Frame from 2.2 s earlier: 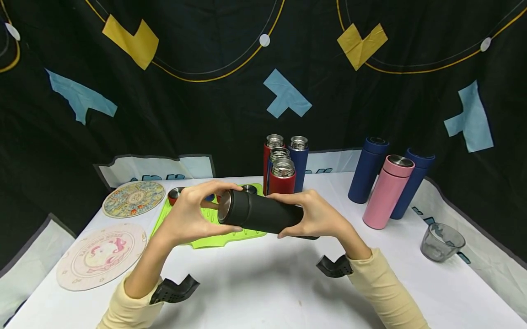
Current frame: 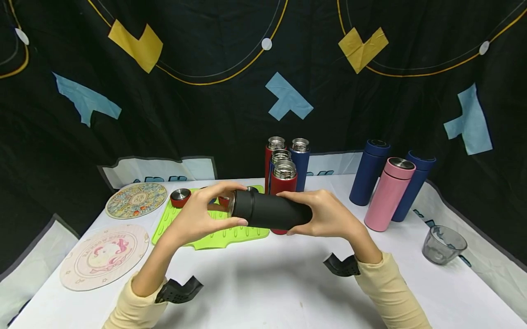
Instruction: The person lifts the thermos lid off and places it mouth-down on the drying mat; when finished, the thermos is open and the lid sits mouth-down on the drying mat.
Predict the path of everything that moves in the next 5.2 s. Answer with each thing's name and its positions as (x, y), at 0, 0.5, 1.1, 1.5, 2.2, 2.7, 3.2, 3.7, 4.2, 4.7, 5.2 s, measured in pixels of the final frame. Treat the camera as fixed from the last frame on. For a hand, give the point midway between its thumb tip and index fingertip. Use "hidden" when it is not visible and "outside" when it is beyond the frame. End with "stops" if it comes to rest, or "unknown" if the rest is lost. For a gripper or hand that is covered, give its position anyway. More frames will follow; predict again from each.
black thermos body: (287, 213) (286, 213) (290, 216) (287, 211) (288, 213) (289, 215) (286, 207) (287, 200) (301, 187) (314, 176) (322, 171)
black thermos lid: (241, 206) (242, 204) (243, 209) (243, 203) (242, 205) (240, 207) (239, 198) (234, 193) (228, 194) (211, 205) (193, 206)
left hand: (239, 205) (238, 204) (239, 210) (238, 203) (239, 205) (239, 208) (236, 197) (230, 193) (224, 193) (211, 204) (192, 206)
right hand: (276, 215) (276, 214) (277, 216) (278, 212) (278, 213) (277, 214) (278, 208) (284, 203) (296, 189) (308, 175) (316, 169)

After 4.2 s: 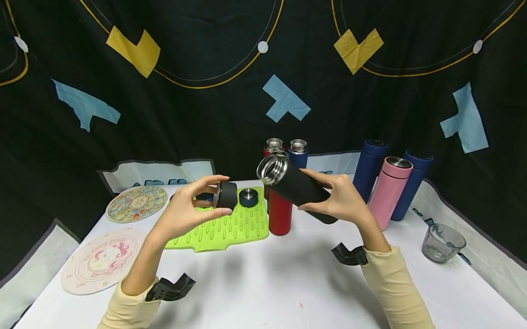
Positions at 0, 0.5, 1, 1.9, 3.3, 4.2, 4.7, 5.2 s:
black thermos body: (298, 187) (310, 176) (317, 171) (309, 177) (300, 185) stops
black thermos lid: (226, 196) (209, 207) (191, 208) (173, 214) (173, 219) stops
left hand: (222, 195) (209, 206) (191, 208) (174, 212) (177, 218) (189, 242) stops
right hand: (294, 189) (305, 176) (314, 169) (305, 174) (295, 182) (298, 183) (328, 189) (389, 180)

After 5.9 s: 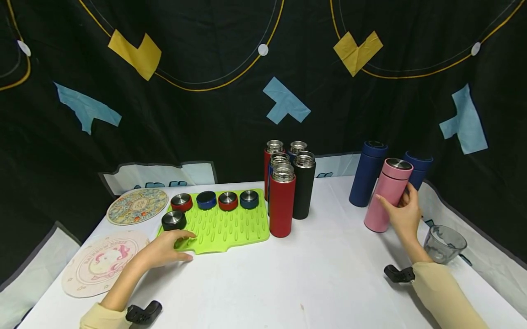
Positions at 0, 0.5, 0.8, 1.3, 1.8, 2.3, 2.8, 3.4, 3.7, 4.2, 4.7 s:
pink thermos body: (385, 203) (382, 202) (369, 202) (332, 212) (298, 212) (280, 215) (283, 218) (286, 222) (287, 219) (287, 214) (294, 223)
pink thermos lid: (398, 168) (395, 166) (381, 165) (333, 175) (278, 182) (248, 208) (249, 214) (252, 218) (253, 213) (253, 209) (258, 218)
left hand: (190, 246) (190, 246) (190, 246) (206, 224) (237, 198) (247, 208) (250, 216) (252, 219) (253, 213) (253, 207) (257, 219)
right hand: (384, 187) (381, 185) (369, 186) (329, 198) (286, 200) (265, 215) (266, 218) (270, 223) (270, 220) (272, 216) (276, 225)

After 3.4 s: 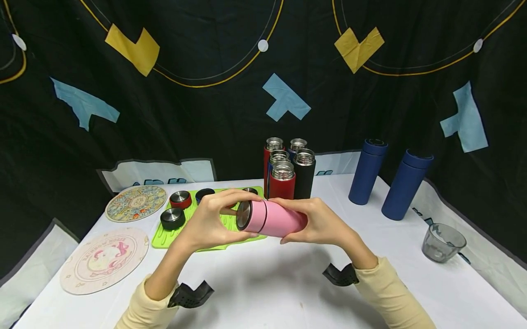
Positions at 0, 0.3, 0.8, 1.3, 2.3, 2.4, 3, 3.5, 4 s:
pink thermos body: (286, 220) (286, 217) (287, 212) (293, 222) (288, 215) (288, 213) (298, 222) (299, 225) (287, 217)
left hand: (251, 217) (253, 211) (252, 205) (256, 217) (252, 210) (252, 208) (254, 214) (255, 221) (251, 210)

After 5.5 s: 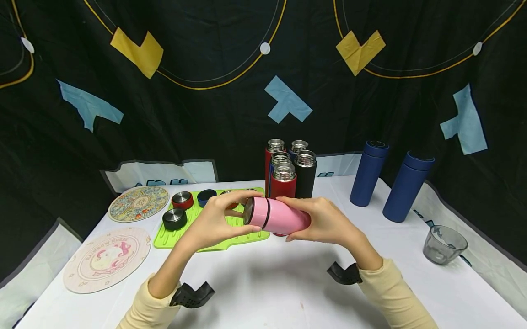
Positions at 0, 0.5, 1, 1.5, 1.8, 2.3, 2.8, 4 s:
pink thermos body: (291, 218) (293, 222) (303, 227) (291, 215) (291, 217) (299, 223) (292, 219) (305, 205)
pink thermos lid: (256, 212) (257, 216) (261, 219) (257, 210) (257, 212) (258, 215) (256, 211) (236, 203)
left hand: (254, 211) (255, 212) (258, 220) (253, 208) (254, 210) (254, 216) (253, 210) (232, 201)
right hand: (275, 220) (277, 222) (279, 226) (277, 218) (277, 219) (277, 222) (277, 220) (291, 200)

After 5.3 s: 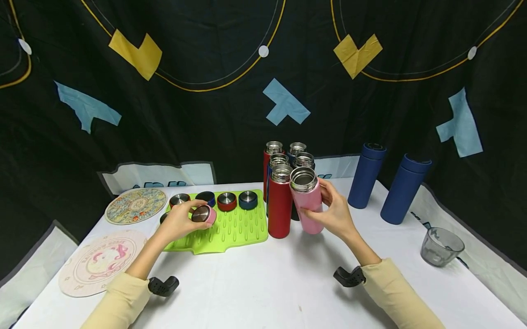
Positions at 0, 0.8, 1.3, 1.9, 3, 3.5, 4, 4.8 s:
left hand: (203, 214) (205, 213) (203, 213) (189, 232) (188, 246) stops
right hand: (302, 195) (304, 194) (303, 193) (302, 192) (331, 177) (353, 170) (363, 167) (362, 166)

